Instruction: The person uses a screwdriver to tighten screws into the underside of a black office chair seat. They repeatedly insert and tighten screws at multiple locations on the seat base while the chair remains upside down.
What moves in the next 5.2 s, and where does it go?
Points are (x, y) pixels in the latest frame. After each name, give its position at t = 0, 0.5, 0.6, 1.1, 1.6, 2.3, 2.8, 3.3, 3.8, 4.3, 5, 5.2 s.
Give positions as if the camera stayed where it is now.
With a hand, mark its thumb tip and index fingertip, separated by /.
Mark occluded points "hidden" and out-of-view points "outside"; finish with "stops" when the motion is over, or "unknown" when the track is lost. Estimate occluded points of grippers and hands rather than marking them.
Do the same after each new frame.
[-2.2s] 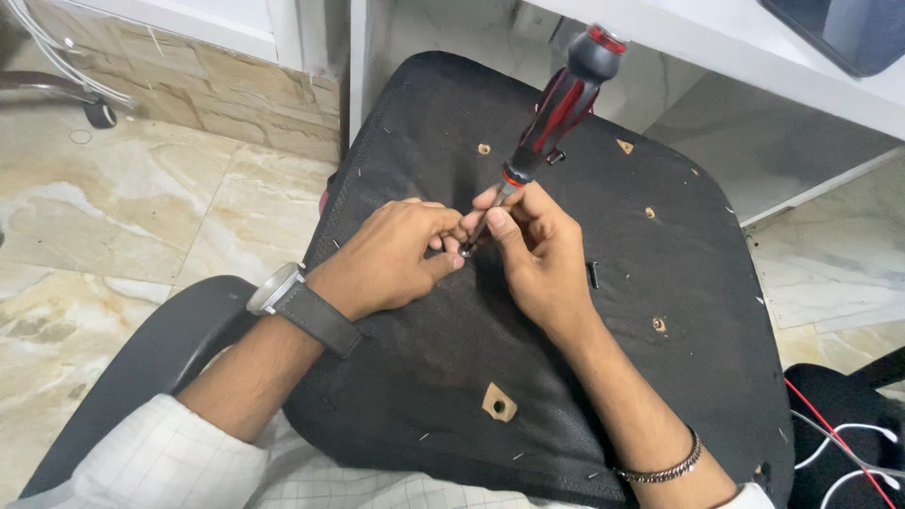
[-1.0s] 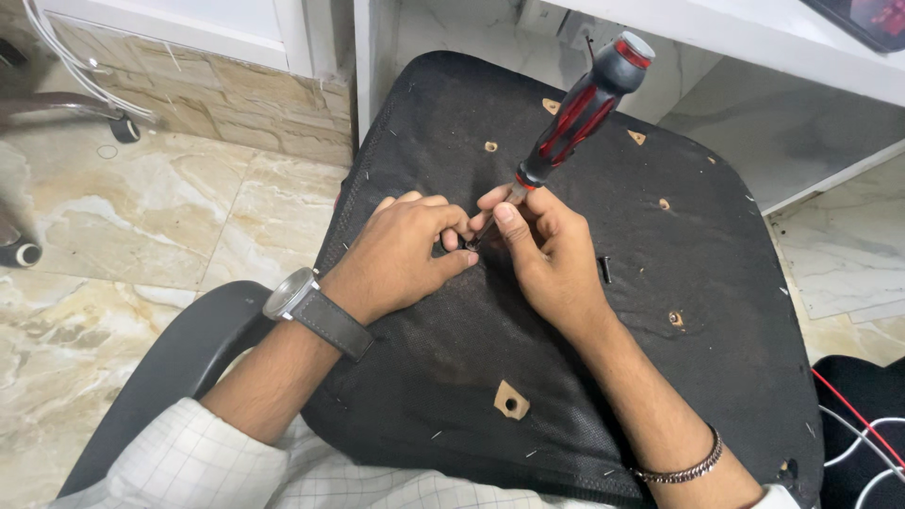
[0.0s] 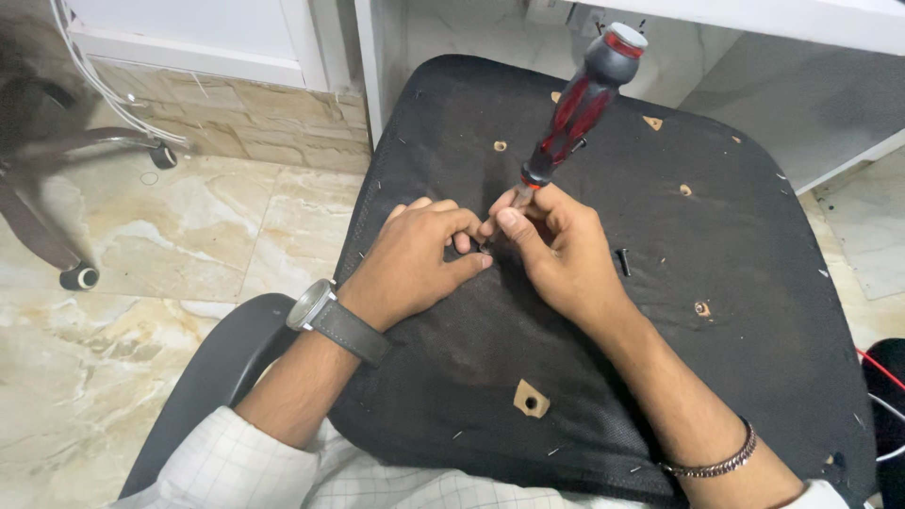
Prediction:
red and black screwdriver: (568, 123) (567, 133) (567, 123) (568, 129) (558, 131) (569, 123) (556, 120) (553, 116) (556, 120) (550, 120) (554, 136) (573, 130)

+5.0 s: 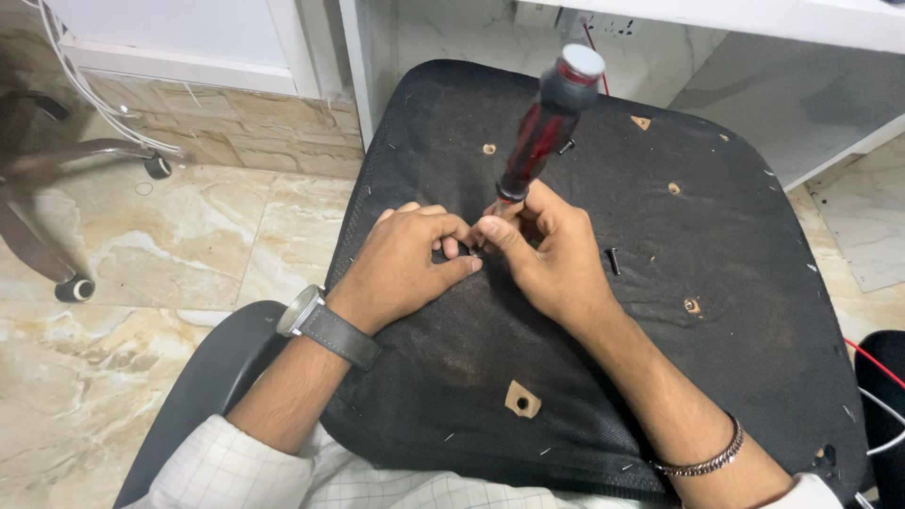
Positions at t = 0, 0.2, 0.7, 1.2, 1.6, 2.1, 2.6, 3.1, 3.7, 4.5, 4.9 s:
red and black screwdriver: (539, 139) (556, 132) (557, 130) (549, 130) (543, 130) (567, 138) (535, 128) (535, 143) (543, 134) (536, 126) (535, 125)
right hand: (487, 219)/(489, 219) (491, 214)/(482, 206) (495, 212)/(492, 206) (492, 211)/(483, 205) (488, 218)/(491, 211) (488, 218)/(491, 210) (484, 219)/(488, 217) (485, 222)/(489, 218) (486, 220)/(487, 212) (489, 215)/(479, 210) (488, 216)/(475, 205)

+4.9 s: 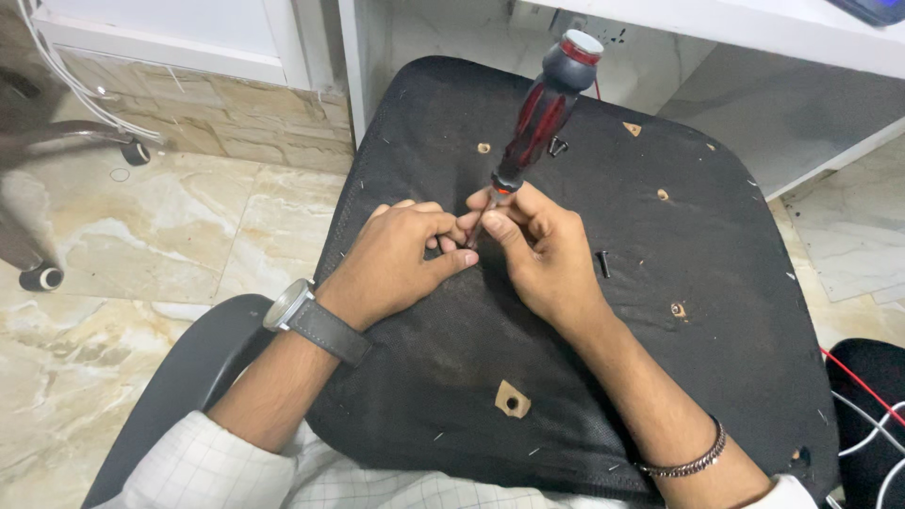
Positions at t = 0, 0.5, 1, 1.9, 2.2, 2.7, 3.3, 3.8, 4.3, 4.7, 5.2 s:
red and black screwdriver: (537, 126) (547, 133) (545, 136) (568, 152) (581, 161) (534, 135) (548, 149) (528, 145) (526, 152) (521, 147) (538, 140)
right hand: (487, 215)/(474, 203) (484, 216)/(480, 206) (485, 214)/(479, 212) (478, 223)/(485, 222) (481, 223)/(486, 219) (478, 221)/(477, 217) (474, 226)/(494, 214) (478, 226)/(482, 218) (473, 224)/(482, 222) (475, 224)/(475, 217) (481, 221)/(474, 213)

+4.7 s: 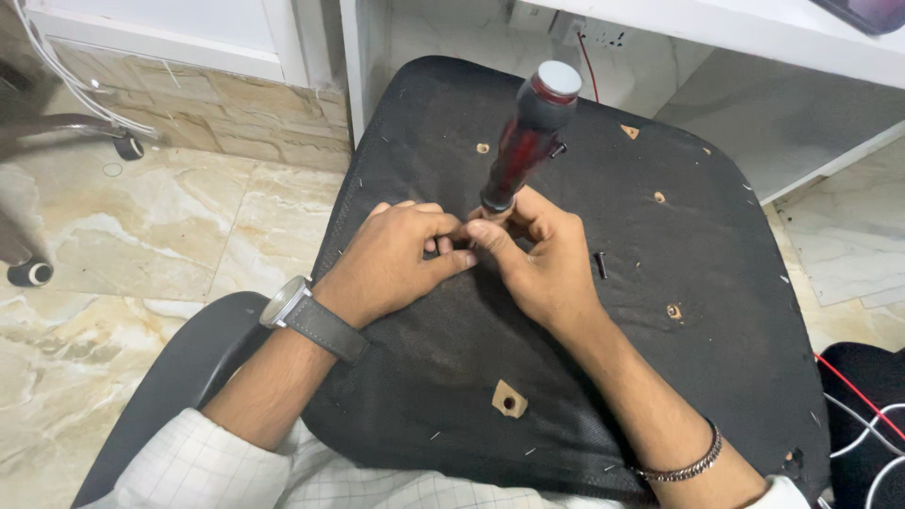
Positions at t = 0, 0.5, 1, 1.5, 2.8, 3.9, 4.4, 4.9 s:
red and black screwdriver: (520, 148) (537, 141) (530, 133) (526, 125) (507, 143) (521, 133) (495, 132) (497, 123)
left hand: (475, 261)/(459, 251) (474, 258)/(456, 250) (475, 258)/(459, 248) (473, 258)/(455, 252) (471, 260)/(448, 255) (464, 256)/(445, 246) (459, 254)/(432, 251) (460, 256)/(437, 252)
right hand: (473, 225)/(474, 218) (479, 222)/(473, 214) (478, 219)/(474, 220) (481, 219)/(465, 210) (475, 224)/(470, 223) (470, 219)/(456, 215) (459, 218)/(449, 216) (468, 215)/(453, 205)

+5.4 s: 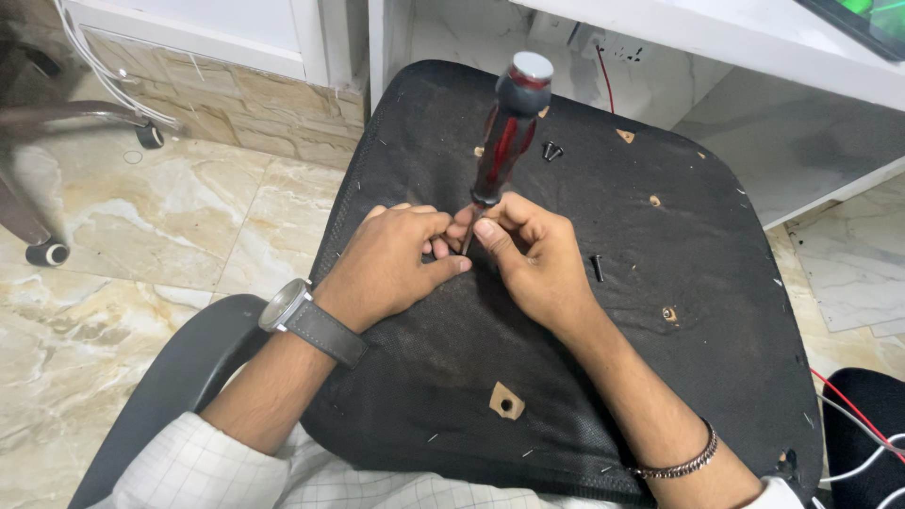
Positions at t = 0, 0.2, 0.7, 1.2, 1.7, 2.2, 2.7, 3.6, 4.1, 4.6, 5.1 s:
red and black screwdriver: (505, 140) (505, 142) (521, 154) (510, 131) (520, 148) (529, 144) (529, 153) (520, 159) (528, 149) (536, 146) (581, 110)
left hand: (469, 267)/(449, 258) (469, 266)/(452, 254) (469, 265)/(454, 252) (468, 263)/(452, 248) (468, 265)/(448, 255) (468, 264)/(451, 259) (467, 266)/(451, 256) (467, 265)/(452, 253) (467, 265)/(447, 254) (467, 266)/(454, 253) (484, 290)/(476, 224)
right hand: (479, 223)/(465, 219) (472, 223)/(468, 225) (470, 228)/(474, 218) (481, 222)/(460, 215) (468, 234)/(470, 223) (472, 229)/(474, 225) (472, 232)/(475, 218) (468, 233)/(471, 220) (467, 232)/(460, 220) (467, 233)/(473, 231) (518, 196)/(513, 196)

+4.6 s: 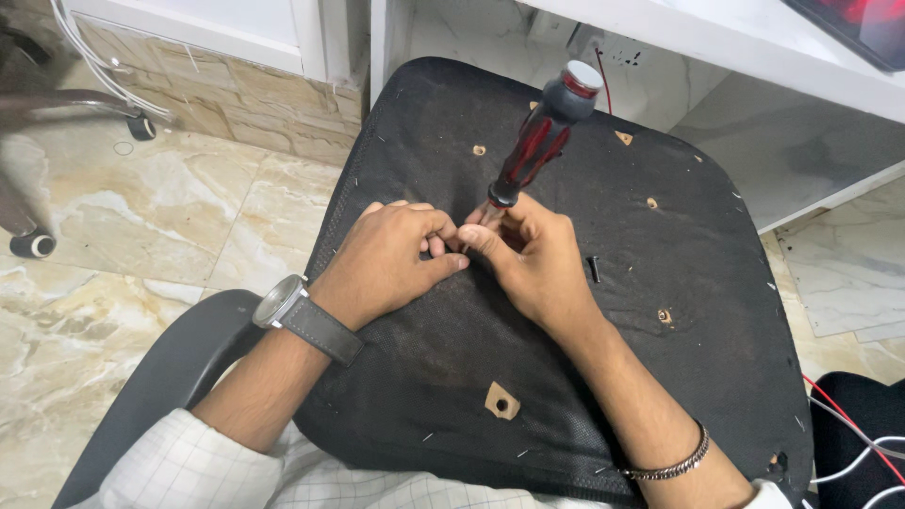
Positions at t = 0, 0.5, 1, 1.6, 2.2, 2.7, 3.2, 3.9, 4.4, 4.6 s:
red and black screwdriver: (537, 146) (584, 111) (628, 195) (646, 186) (678, 209) (693, 216) (683, 208) (708, 224) (686, 226) (690, 224)
black bolt: (593, 269) hidden hidden hidden hidden hidden (538, 346) (498, 328) (467, 315) (465, 329)
left hand: (465, 265)/(452, 251) (482, 288)/(476, 222) (601, 341)/(605, 274) (539, 314)/(546, 307) (509, 362)/(515, 348) (558, 406)/(543, 371) (544, 378)/(546, 359) (515, 306)/(506, 284) (474, 323)/(495, 320) (478, 341)/(485, 335)
right hand: (466, 231)/(472, 229) (518, 195)/(514, 195) (638, 268)/(619, 274) (645, 257)/(624, 268) (684, 241)/(657, 267) (655, 250)/(642, 271) (632, 250)/(625, 268) (642, 265)/(639, 274) (634, 276)/(626, 286) (630, 277)/(625, 285)

